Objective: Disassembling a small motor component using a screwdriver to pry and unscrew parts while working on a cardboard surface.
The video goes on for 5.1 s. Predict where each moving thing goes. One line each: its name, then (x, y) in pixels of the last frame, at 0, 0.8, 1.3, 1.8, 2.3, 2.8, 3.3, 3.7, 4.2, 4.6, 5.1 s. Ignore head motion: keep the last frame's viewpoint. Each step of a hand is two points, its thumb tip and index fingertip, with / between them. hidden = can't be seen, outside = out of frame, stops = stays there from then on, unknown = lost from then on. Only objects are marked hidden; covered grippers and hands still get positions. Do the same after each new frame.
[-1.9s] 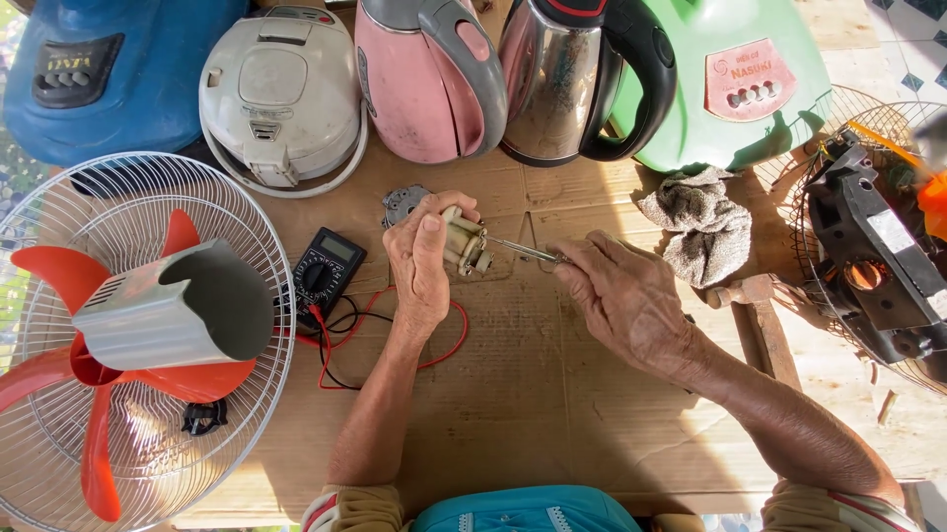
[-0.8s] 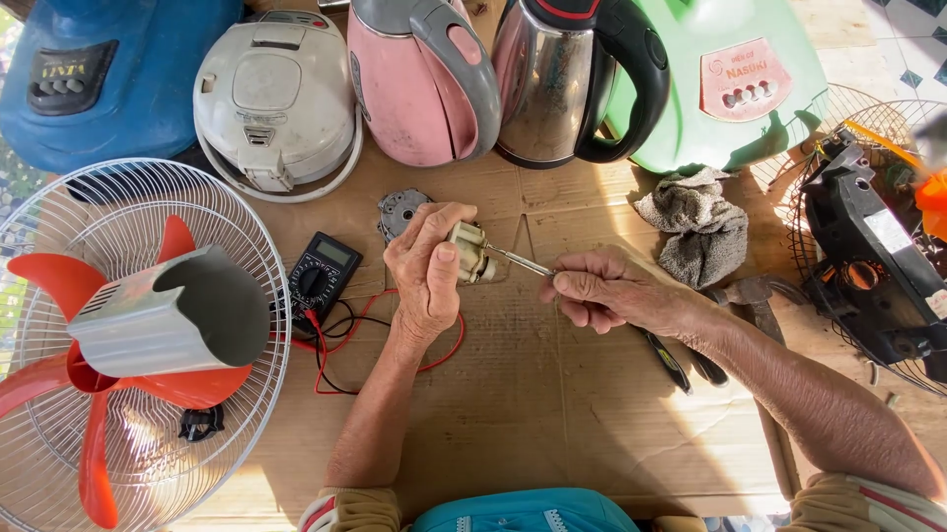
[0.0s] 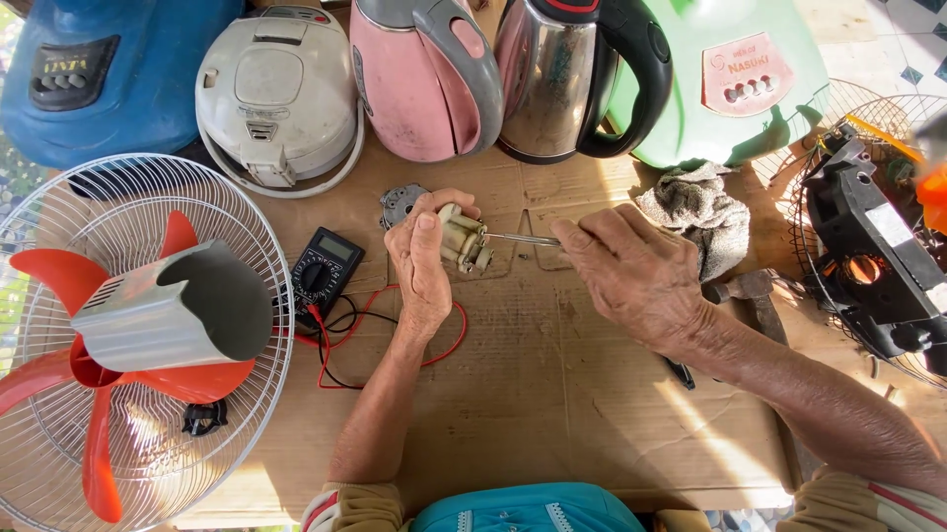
small cream plastic motor gearbox: (463, 241) (470, 250) (477, 254) (471, 251) (461, 252) (481, 257) (479, 253) (481, 253) (485, 252) stops
slim screwdriver with clear and dark handle: (555, 242) (556, 281) (563, 281) (556, 266) (552, 264) (569, 273) (565, 288) stops
left hand: (424, 213)/(475, 201) (421, 222)/(482, 212) (441, 248)/(485, 209) (437, 218)/(484, 213) (420, 230)/(473, 213) (438, 242)/(507, 223) (429, 223)/(498, 216) (436, 223)/(498, 213) (441, 228)/(496, 213) (441, 224)/(500, 217) (457, 234)/(504, 213)
right hand: (573, 238)/(559, 223) (572, 275)/(551, 292) (582, 266)/(559, 299) (569, 273)/(561, 256) (561, 273)/(549, 248) (589, 264)/(557, 283) (573, 293)/(554, 290) (577, 289)/(556, 297) (583, 289)/(558, 293) (583, 291)/(557, 294) (588, 286)/(563, 307)

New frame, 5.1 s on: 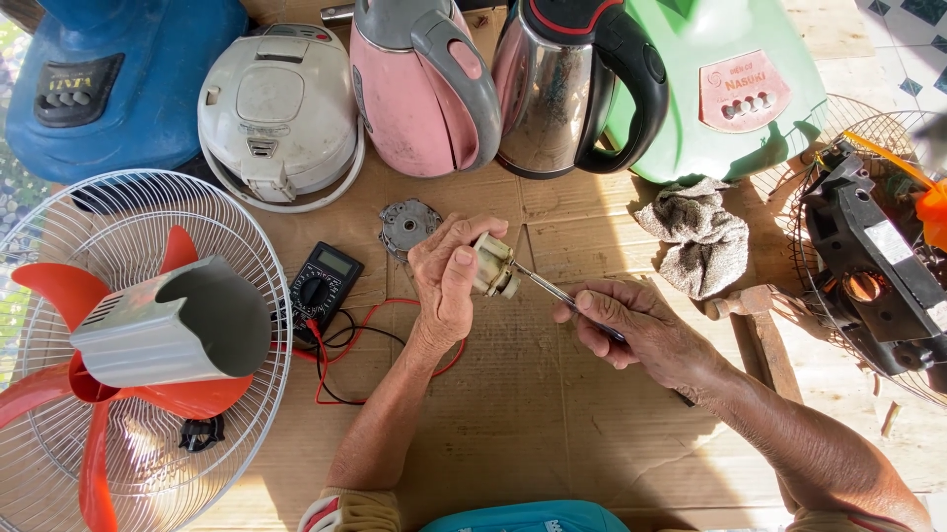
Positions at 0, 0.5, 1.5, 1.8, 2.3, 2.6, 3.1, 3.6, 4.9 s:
small cream plastic motor gearbox: (493, 266) (489, 261) (471, 258) (476, 259) (478, 260) (476, 256) (479, 261) (473, 258) (459, 241)
slim screwdriver with clear and dark handle: (570, 301) (573, 277) (552, 305) (554, 304) (555, 305) (555, 303) (549, 301) (546, 284) (593, 237)
left hand: (459, 245)/(505, 225) (456, 230)/(504, 225) (430, 238)/(479, 217) (436, 238)/(486, 222) (438, 242)/(487, 221) (442, 242)/(484, 210) (439, 237)/(488, 225) (432, 225)/(480, 220) (411, 213)/(466, 187)
right hand: (588, 297)/(563, 318) (594, 283)/(574, 267) (564, 318)/(547, 301) (561, 312)/(547, 295) (567, 311)/(549, 303) (565, 308)/(546, 308) (581, 300)/(558, 288) (569, 275)/(565, 274) (598, 253)/(590, 215)

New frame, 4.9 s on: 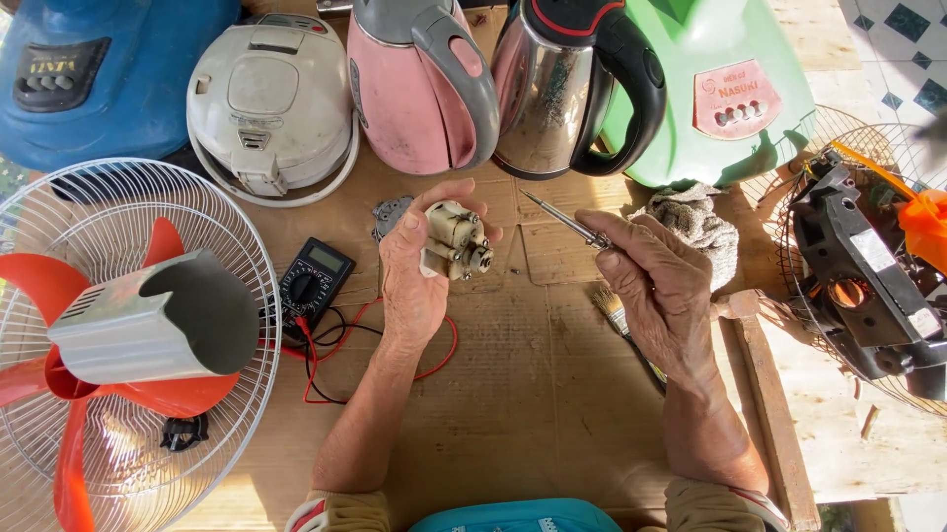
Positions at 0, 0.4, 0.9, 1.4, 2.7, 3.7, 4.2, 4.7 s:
small cream plastic motor gearbox: (456, 241) (466, 252) (471, 260) (480, 265) (459, 252) (456, 270) (456, 265) (464, 268)
slim screwdriver with clear and dark handle: (592, 238) (589, 269) (586, 276) (592, 281) (560, 281) (553, 291) (556, 292) (537, 286)
left hand: (408, 211)/(463, 186) (428, 220)/(479, 201) (437, 226)/(485, 210) (446, 235)/(491, 220) (434, 232)/(479, 207) (439, 243)/(479, 232) (428, 227)/(478, 220) (440, 230)/(479, 233)
right hand: (597, 255)/(588, 216) (597, 285)/(597, 257) (596, 287)/(596, 269) (599, 290)/(598, 271) (558, 297)/(549, 283) (558, 306)/(544, 309) (551, 305)/(551, 284) (571, 280)/(575, 287)

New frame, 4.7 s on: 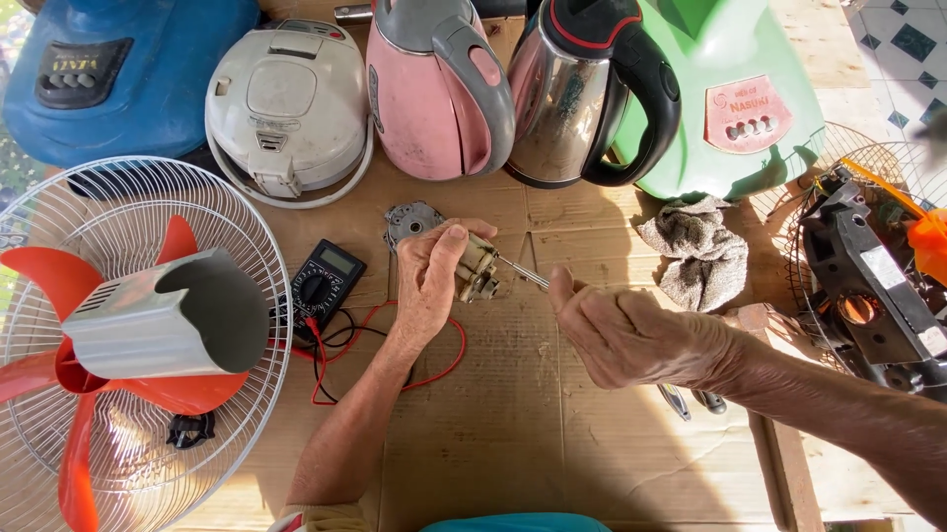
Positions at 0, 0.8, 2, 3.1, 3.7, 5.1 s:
small cream plastic motor gearbox: (475, 269) (481, 261) (491, 262) (474, 248) (471, 257) (477, 247)
slim screwdriver with clear and dark handle: (549, 287) (570, 298) (573, 288) (559, 253) (563, 291) (629, 262)
left hand: (452, 230)/(490, 235) (449, 231)/(493, 217) (465, 235)/(500, 225) (441, 209)/(484, 210) (437, 225)/(486, 216) (443, 211)/(488, 211)
right hand: (584, 281)/(586, 288) (585, 301)/(564, 289) (587, 290)/(561, 281) (599, 260)/(549, 233) (573, 303)/(551, 290) (635, 269)/(607, 267)

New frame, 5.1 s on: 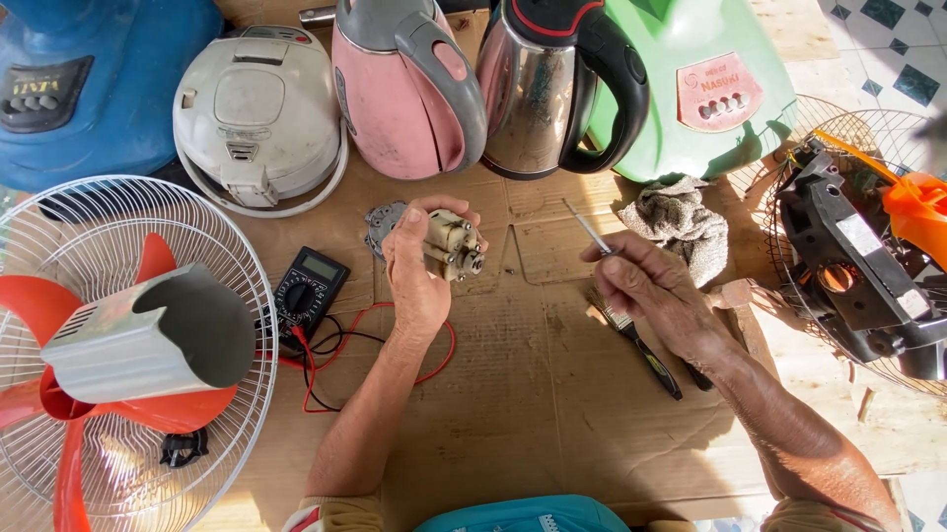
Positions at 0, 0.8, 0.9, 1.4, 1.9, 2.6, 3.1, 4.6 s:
small cream plastic motor gearbox: (451, 245) (451, 244) (450, 243) (417, 246) (421, 248) (418, 251) (426, 250) (449, 263)
slim screwdriver with clear and dark handle: (607, 251) (584, 296) (551, 315) (662, 267) (518, 341) (563, 290) (551, 263) (557, 279)
left hand: (415, 210)/(461, 208) (410, 208)/(459, 203) (408, 206)/(458, 202) (362, 208)/(421, 200) (370, 209)/(427, 204) (365, 214)/(423, 207) (379, 214)/(430, 206) (414, 234)/(450, 224)
right hand: (613, 258)/(586, 257) (574, 307)/(562, 304) (547, 329)/(536, 323) (656, 273)/(651, 256) (504, 352)/(502, 336) (571, 302)/(553, 283) (548, 282)/(549, 237) (569, 291)/(562, 269)

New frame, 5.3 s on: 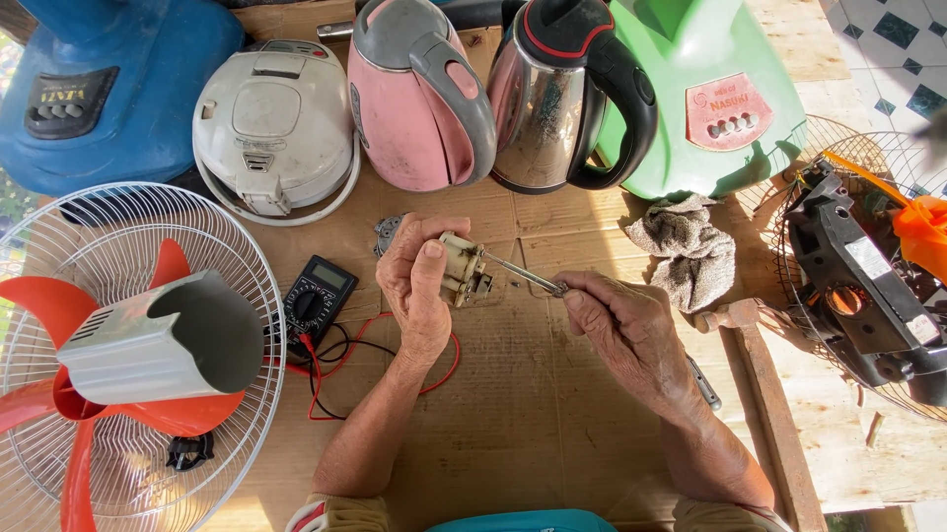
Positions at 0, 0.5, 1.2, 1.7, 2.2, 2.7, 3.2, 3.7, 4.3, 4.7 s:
small cream plastic motor gearbox: (462, 270) (463, 273) (455, 267) (463, 263) (453, 261) (455, 285) (448, 272) (450, 277) (452, 283) (444, 282)
slim screwdriver with clear and dark handle: (558, 290) (556, 292) (550, 289) (557, 284) (550, 289) (545, 289) (546, 287) (536, 296) stops
left hand: (436, 243)/(468, 229) (437, 245)/(468, 227) (416, 247)/(461, 219) (423, 238)/(467, 219) (419, 226)/(464, 229) (421, 251)/(461, 259) (408, 236)/(459, 232) (423, 256)/(456, 233) (417, 258)/(455, 239) (411, 250)/(450, 247)
right hand: (573, 292)/(551, 282) (590, 299)/(549, 313) (567, 301)/(549, 283) (565, 296)/(559, 271) (556, 291)/(555, 266) (574, 287)/(547, 272) (557, 288)/(546, 267) (557, 301)/(533, 298) (552, 304)/(528, 310) (546, 298)/(540, 274)

